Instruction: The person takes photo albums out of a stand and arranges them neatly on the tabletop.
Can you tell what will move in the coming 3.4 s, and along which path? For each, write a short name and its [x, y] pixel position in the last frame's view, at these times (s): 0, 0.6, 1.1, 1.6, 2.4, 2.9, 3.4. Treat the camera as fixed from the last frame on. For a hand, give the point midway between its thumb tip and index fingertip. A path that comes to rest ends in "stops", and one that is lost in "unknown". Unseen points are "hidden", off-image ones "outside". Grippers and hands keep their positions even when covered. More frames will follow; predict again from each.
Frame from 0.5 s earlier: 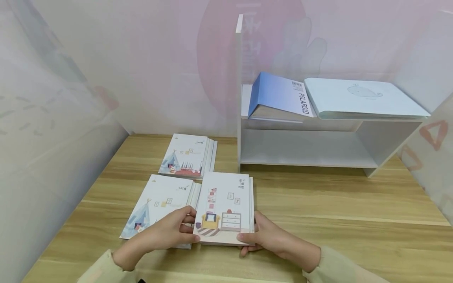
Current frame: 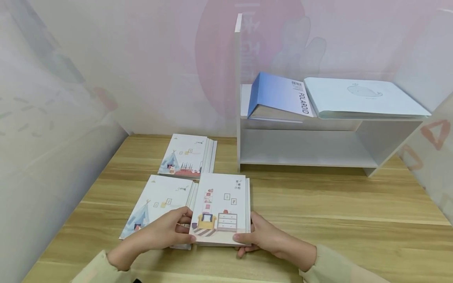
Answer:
left hand: [193, 229] [190, 231] [188, 232] [186, 231] [182, 209] [193, 190] [209, 160]
right hand: [227, 226] [224, 227] [228, 232] [239, 238] [250, 222] [262, 192] [285, 159]

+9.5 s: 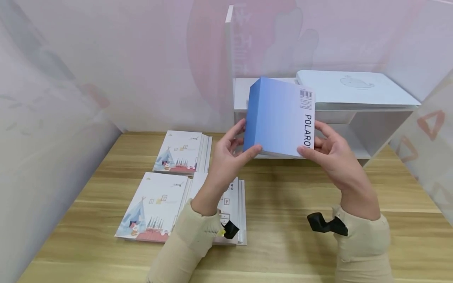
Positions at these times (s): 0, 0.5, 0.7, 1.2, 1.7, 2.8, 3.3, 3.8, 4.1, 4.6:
blue gradient Polaroid album: [280, 117] [283, 125] [285, 127] [284, 128] [292, 135] [282, 155] [279, 165] [275, 171] [276, 176] [275, 184]
left hand: [245, 133] [250, 139] [251, 142] [250, 144] [259, 151] [253, 170] [250, 177] [246, 183] [247, 186] [247, 193]
right hand: [293, 134] [299, 141] [301, 143] [302, 147] [309, 152] [298, 167] [293, 174] [290, 180] [290, 184] [288, 191]

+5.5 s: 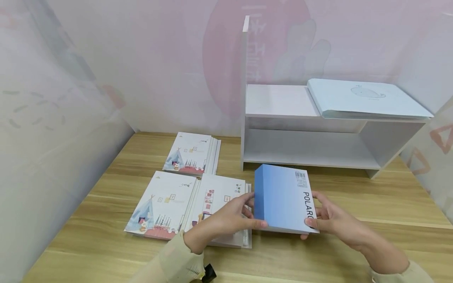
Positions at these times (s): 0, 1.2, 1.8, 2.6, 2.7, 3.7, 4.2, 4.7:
blue gradient Polaroid album: [285, 199] [285, 206] [284, 211] [281, 214] stops
left hand: [256, 205] [253, 213] [253, 215] [252, 214] [252, 214] [254, 213] [256, 193] [267, 147]
right hand: [298, 205] [297, 212] [296, 216] [290, 217] [290, 218] [295, 219] [311, 196] [355, 157]

